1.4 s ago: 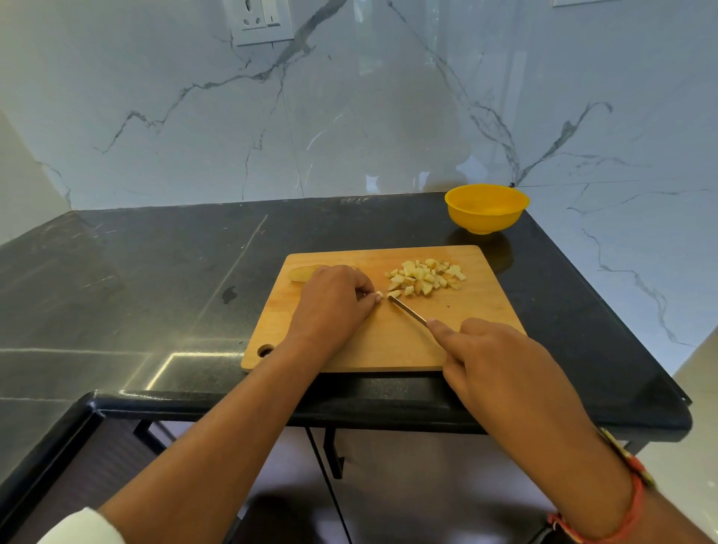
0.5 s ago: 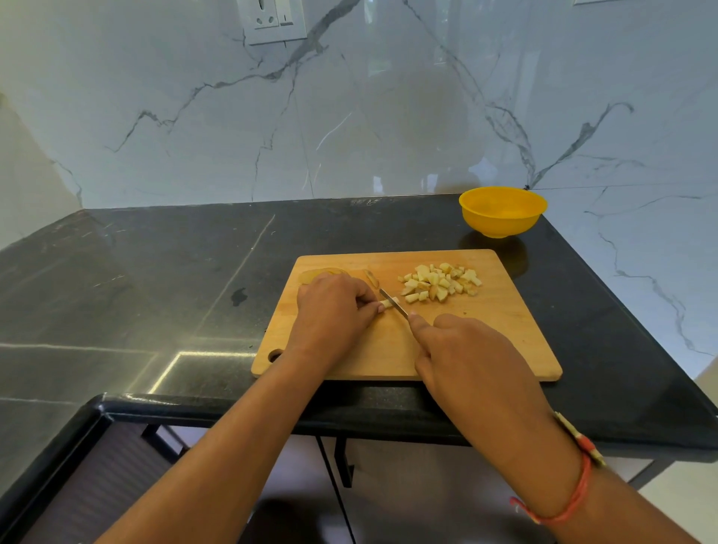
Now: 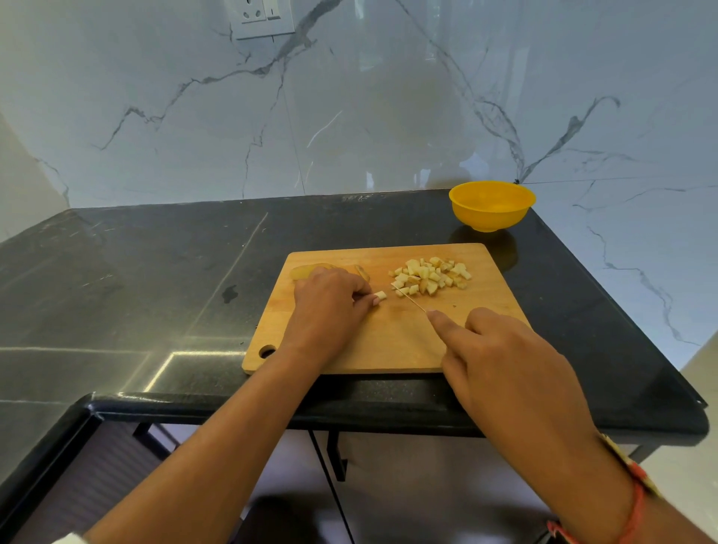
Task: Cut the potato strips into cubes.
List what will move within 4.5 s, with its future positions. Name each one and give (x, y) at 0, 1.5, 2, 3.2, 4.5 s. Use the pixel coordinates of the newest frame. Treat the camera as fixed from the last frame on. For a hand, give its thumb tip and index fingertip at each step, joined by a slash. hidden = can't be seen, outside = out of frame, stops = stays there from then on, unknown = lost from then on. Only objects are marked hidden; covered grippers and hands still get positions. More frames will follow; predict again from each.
yellow-handled knife: (426, 313) (420, 323) (400, 312) (445, 296) (405, 316)
thin potato strip: (377, 296) (380, 296) (376, 298) (401, 293) hidden
potato strip with peel: hidden hidden hidden (317, 302) (363, 300)
left hand: (379, 291)/(376, 290) (381, 294)/(368, 270) (373, 297)/(363, 271) (409, 286)/(401, 260) (372, 298)/(371, 289)
right hand: (444, 357)/(429, 316) (437, 341)/(416, 297) (402, 321)/(388, 281) (447, 312)/(443, 275) (407, 325)/(397, 288)

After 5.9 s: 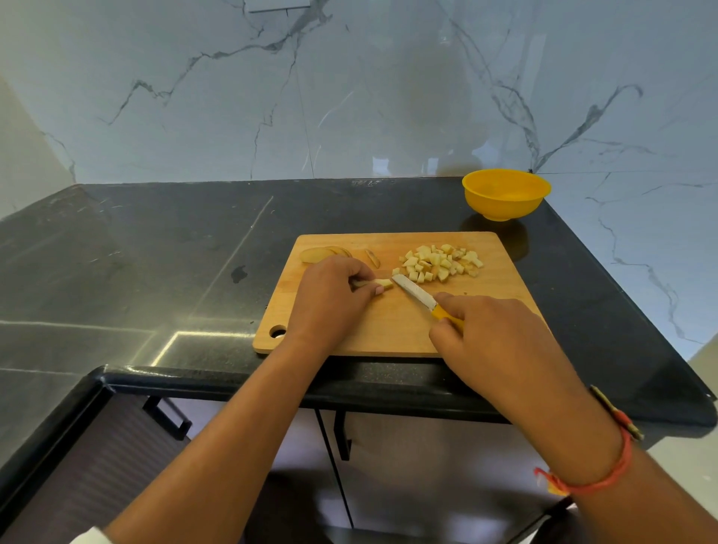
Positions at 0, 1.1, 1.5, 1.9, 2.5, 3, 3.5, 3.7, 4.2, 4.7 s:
yellow-handled knife: (433, 306) (422, 313) (417, 297) (403, 302) (416, 300) (396, 299) (418, 305) (396, 296) (403, 312) (391, 300)
left hand: (381, 282)/(374, 272) (379, 279)/(374, 270) (376, 279)/(371, 268) (377, 278)/(371, 271) (375, 279)/(370, 271) (374, 279)/(370, 274) (373, 279)/(369, 275) (369, 279)/(367, 273) stops
right hand: (434, 303)/(422, 270) (434, 329)/(416, 285) (417, 309)/(406, 269) (405, 308)/(394, 267) (419, 313)/(406, 274) (396, 298)/(385, 261) (425, 321)/(408, 277) (397, 303)/(387, 261) (412, 319)/(393, 273) (395, 307)/(383, 264)

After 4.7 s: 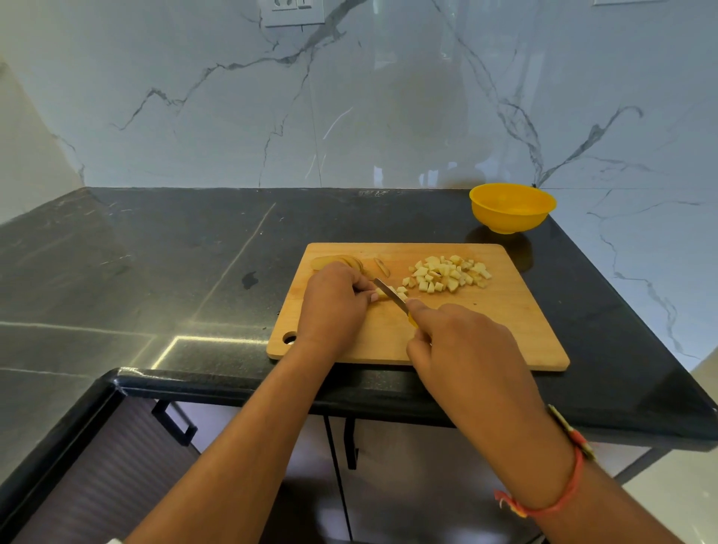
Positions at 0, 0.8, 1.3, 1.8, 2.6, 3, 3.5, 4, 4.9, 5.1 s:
yellow-handled knife: (406, 310) (423, 313) (396, 307) (423, 321) (467, 278) (454, 280) (433, 284) (432, 286) (434, 287) (431, 292)
potato strip with peel: (376, 294) (378, 292) (373, 294) (376, 293) (426, 286) hidden hidden hidden hidden hidden
half-moon potato slice: hidden hidden hidden hidden (334, 263) (333, 263) (333, 264) (332, 265) (383, 296) (381, 298)
left hand: (376, 287)/(377, 286) (377, 289)/(376, 287) (373, 288)/(375, 289) (375, 287)/(376, 285) (437, 284)/(417, 260) (376, 266)/(366, 237) (356, 266)/(353, 246) (341, 266)/(341, 257) (379, 312)/(375, 298) (389, 310)/(372, 277)
right hand: (410, 316)/(398, 273) (442, 352)/(424, 312) (399, 312)/(388, 275) (446, 355)/(426, 313) (471, 293)/(469, 257) (454, 295)/(453, 260) (435, 297)/(433, 265) (432, 299)/(432, 265) (433, 298)/(433, 265) (433, 300)/(427, 264)

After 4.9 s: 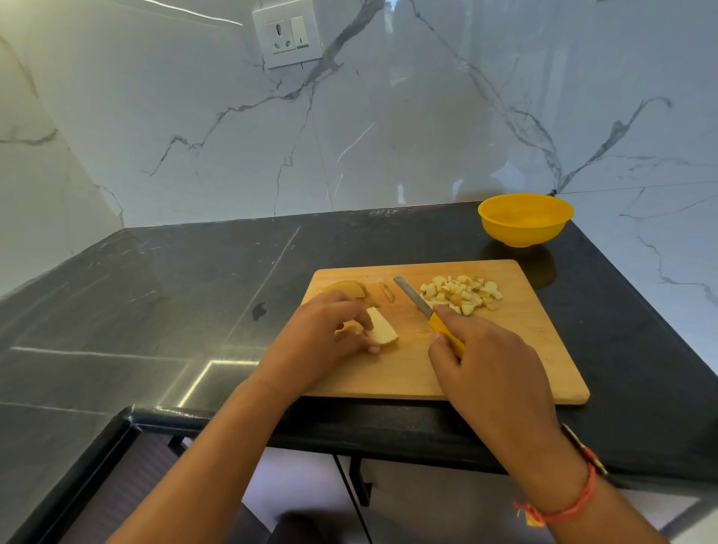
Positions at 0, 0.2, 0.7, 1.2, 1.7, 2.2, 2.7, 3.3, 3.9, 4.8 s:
yellow-handled knife: (431, 315) (427, 321) (402, 332) (387, 329) (396, 348) (434, 370) (384, 334) (376, 335) (420, 387) (422, 320)
left hand: (378, 343)/(374, 328) (388, 341)/(372, 305) (394, 343)/(362, 290) (390, 343)/(359, 295) (391, 342)/(363, 304) (389, 343)/(362, 300) (385, 343)/(357, 301) (384, 341)/(357, 304) (384, 342)/(358, 303) (390, 340)/(375, 294)
right hand: (430, 328)/(430, 292) (428, 330)/(423, 291) (402, 334)/(391, 293) (389, 334)/(374, 307) (404, 358)/(379, 318) (448, 389)/(418, 331) (383, 335)/(369, 295) (372, 339)/(365, 318) (430, 392)/(396, 340) (425, 336)/(422, 298)

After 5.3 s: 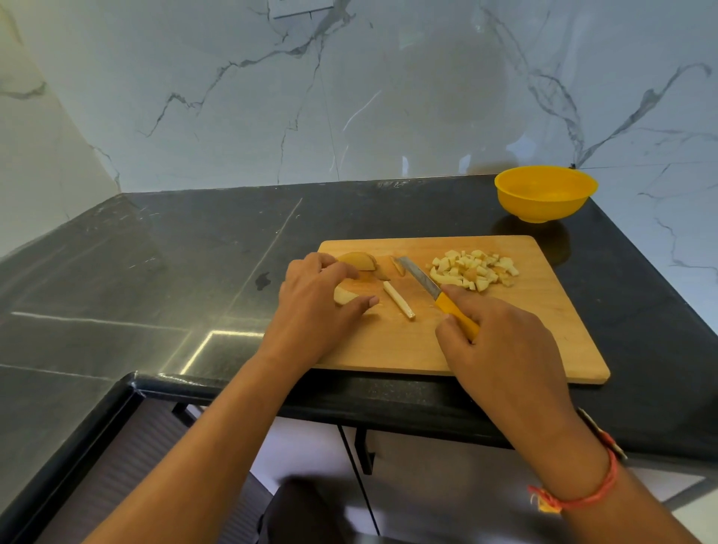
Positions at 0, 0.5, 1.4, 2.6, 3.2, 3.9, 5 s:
yellow-handled knife: (438, 295) (442, 294) (437, 308) (431, 316) (439, 312) (447, 330) (432, 326)
half-moon potato slice: (347, 297) (340, 294) (329, 289) stops
left hand: (379, 299)/(370, 273) (414, 290)/(409, 288) (414, 287)/(411, 286) (408, 286)/(407, 286) (398, 287)/(394, 283) stops
right hand: (443, 310)/(441, 273) (444, 309)/(443, 272) (440, 320)/(430, 276) (437, 331)/(425, 281) (440, 335)/(427, 287) (458, 352)/(438, 300) (437, 333)/(422, 280)

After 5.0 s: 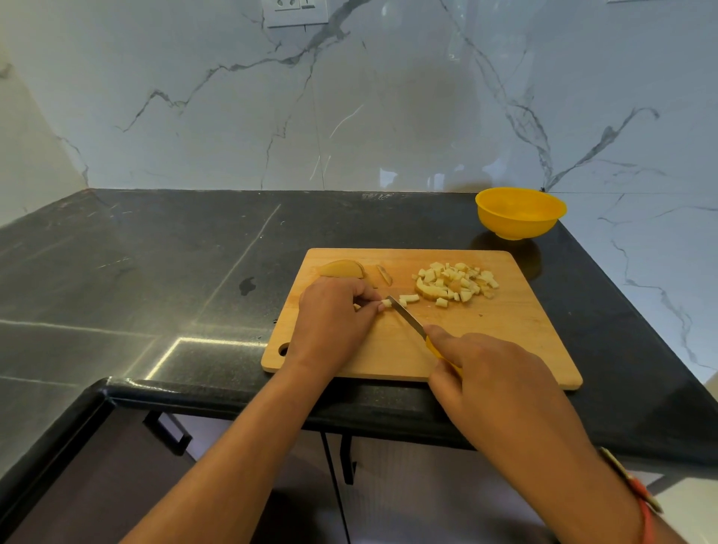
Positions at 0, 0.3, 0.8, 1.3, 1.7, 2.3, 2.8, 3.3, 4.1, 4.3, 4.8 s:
yellow-handled knife: (424, 334) (437, 327) (400, 319) (440, 331) (468, 293) (478, 291) (433, 302) stops
half-moon potato slice: (318, 296) (318, 296) (318, 296) (318, 296) (318, 296) (318, 296) (332, 303) (338, 300) (338, 287) (342, 285) (344, 288)
straight pale potato strip: (380, 304) (377, 304) (377, 304) (380, 302) (396, 299) hidden hidden hidden hidden hidden hidden
left hand: (385, 297)/(385, 292) (385, 299)/(381, 291) (379, 302)/(372, 284) (379, 298)/(377, 282) (405, 300)/(403, 279) (435, 290)/(424, 269) (343, 314)/(349, 294) (344, 306)/(346, 291) (346, 300)/(342, 286) (350, 289)/(351, 282) (341, 264)/(357, 244)
right hand: (429, 340)/(415, 289) (443, 346)/(424, 296) (402, 330)/(392, 282) (458, 371)/(438, 327) (472, 306)/(466, 267) (478, 307)/(477, 270) (436, 319)/(431, 279) (433, 321)/(428, 281) stops

